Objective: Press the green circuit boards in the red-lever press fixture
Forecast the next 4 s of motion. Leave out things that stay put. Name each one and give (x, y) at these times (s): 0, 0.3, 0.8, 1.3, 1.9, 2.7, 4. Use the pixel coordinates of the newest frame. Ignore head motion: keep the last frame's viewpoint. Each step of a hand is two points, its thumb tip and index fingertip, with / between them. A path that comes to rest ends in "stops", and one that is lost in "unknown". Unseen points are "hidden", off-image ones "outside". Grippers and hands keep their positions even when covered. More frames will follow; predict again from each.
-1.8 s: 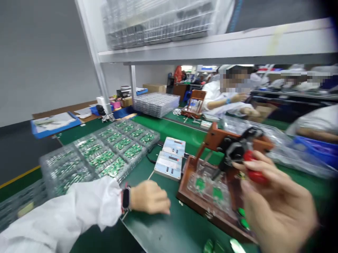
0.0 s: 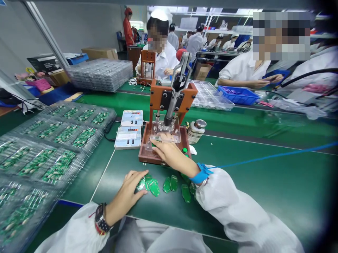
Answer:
red-handled press lever: (181, 55) (181, 55) (181, 55) (181, 55) (181, 55) (181, 55) (178, 111)
green circuit board: (140, 185) (139, 183) (135, 186) (133, 188) (154, 144) stops
green circuit board: (155, 189) (155, 189) (155, 189) (153, 189) (169, 146) stops
left hand: (144, 189)/(149, 172) (138, 186)/(145, 174) (130, 183)/(142, 183) (132, 195)/(135, 178) (155, 146)/(157, 142) (156, 148)/(158, 137) (136, 143)/(139, 124)
right hand: (154, 147)/(149, 141) (195, 157)/(187, 150) (241, 108)/(243, 103) (155, 199)/(146, 191) (167, 150)/(164, 143) (175, 145)/(168, 141) (180, 128)/(172, 120)

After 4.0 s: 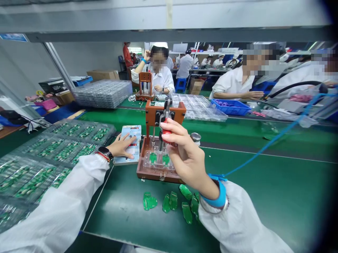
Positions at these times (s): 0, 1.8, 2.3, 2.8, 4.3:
right hand: (171, 146)/(161, 140) (167, 150)/(161, 139) (169, 152)/(162, 138) (153, 201)/(144, 197) (157, 194)/(149, 186)

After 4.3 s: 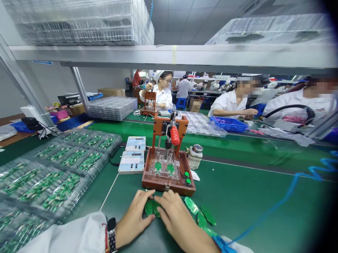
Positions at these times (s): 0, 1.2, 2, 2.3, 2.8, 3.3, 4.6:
red-handled press lever: (175, 136) (180, 88) (174, 100) stops
green circuit board: (148, 208) (149, 210) (149, 209) (149, 210) (143, 175) (141, 166) (162, 168)
green circuit board: (156, 209) (155, 209) (156, 208) (157, 208) (153, 171) (151, 162) (174, 167)
left hand: (150, 216)/(156, 193) (156, 218)/(160, 205) (154, 217)/(160, 208) (156, 217)/(160, 209) (149, 175)/(150, 168) (148, 168)/(148, 161) (169, 172)/(169, 162)
right hand: (162, 204)/(154, 195) (176, 77)/(174, 83) (169, 173)/(168, 170) (160, 173)/(155, 167) (164, 176)/(159, 169) (157, 170)/(153, 165) (221, 134)/(223, 132)

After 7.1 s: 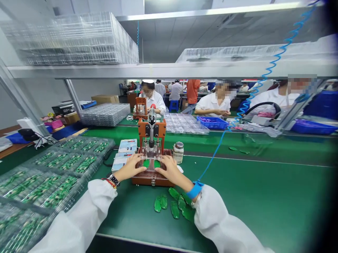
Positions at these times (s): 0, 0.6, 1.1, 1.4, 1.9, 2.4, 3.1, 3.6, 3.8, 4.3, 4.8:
green circuit board: (146, 164) (146, 166) (146, 165) (146, 166) (147, 166) (140, 159) (132, 157) (133, 157) (132, 158) (145, 164) (146, 164)
left hand: (146, 168)/(147, 159) (146, 168)/(148, 160) (145, 169)/(151, 158) (145, 170)/(151, 159) (147, 171)/(150, 160) (143, 161)/(144, 154) (127, 151)/(135, 154) (128, 153)/(135, 153) (127, 153)/(134, 153) (146, 167)/(148, 159) (145, 168)/(149, 157)
right hand: (156, 169)/(155, 161) (156, 171)/(155, 161) (156, 173)/(156, 163) (156, 177)/(155, 163) (157, 174)/(155, 162) (156, 168)/(154, 163) (148, 167)/(146, 168) (148, 166)/(145, 166) (148, 165)/(144, 165) (146, 184)/(139, 185) (169, 130)/(164, 129)

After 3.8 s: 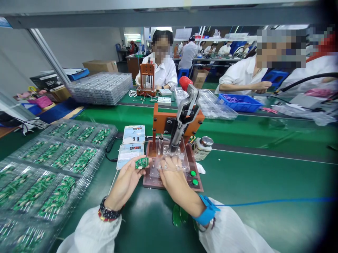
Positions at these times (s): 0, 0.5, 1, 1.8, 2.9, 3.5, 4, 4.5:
red-handled press lever: (186, 83) (186, 83) (186, 83) (204, 68) (188, 152) stops
green circuit board: (142, 163) (159, 167) stops
left hand: (135, 159)/(145, 156) (161, 174)/(163, 161) (160, 173)/(164, 158) (146, 159)/(146, 149) (133, 162)/(135, 138) (133, 162)/(137, 144) (146, 209)/(151, 201) (178, 229)/(187, 207)
right hand: (163, 166)/(157, 165) (165, 205)/(155, 205) (221, 138)/(214, 137) (200, 49)/(195, 33) (222, 178)/(214, 172) (223, 178)/(215, 173) (191, 219)/(184, 207) (201, 211)/(195, 203)

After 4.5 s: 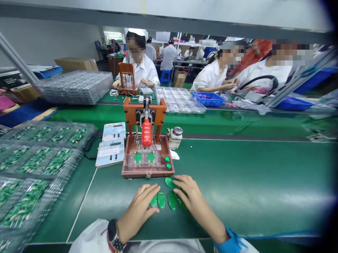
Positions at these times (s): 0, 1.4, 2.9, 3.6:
red-handled press lever: (147, 133) (147, 133) (147, 133) (147, 92)
green circuit board: (154, 200) hidden (145, 202) (144, 201)
green circuit board: (162, 200) hidden (150, 198) (149, 197)
left hand: (156, 209)/(163, 189) (157, 212)/(164, 197) (147, 203)/(150, 188) (149, 206)/(153, 186)
right hand: (175, 190)/(170, 185) (181, 188)/(176, 187) (188, 180)/(179, 176) (143, 74)/(144, 82)

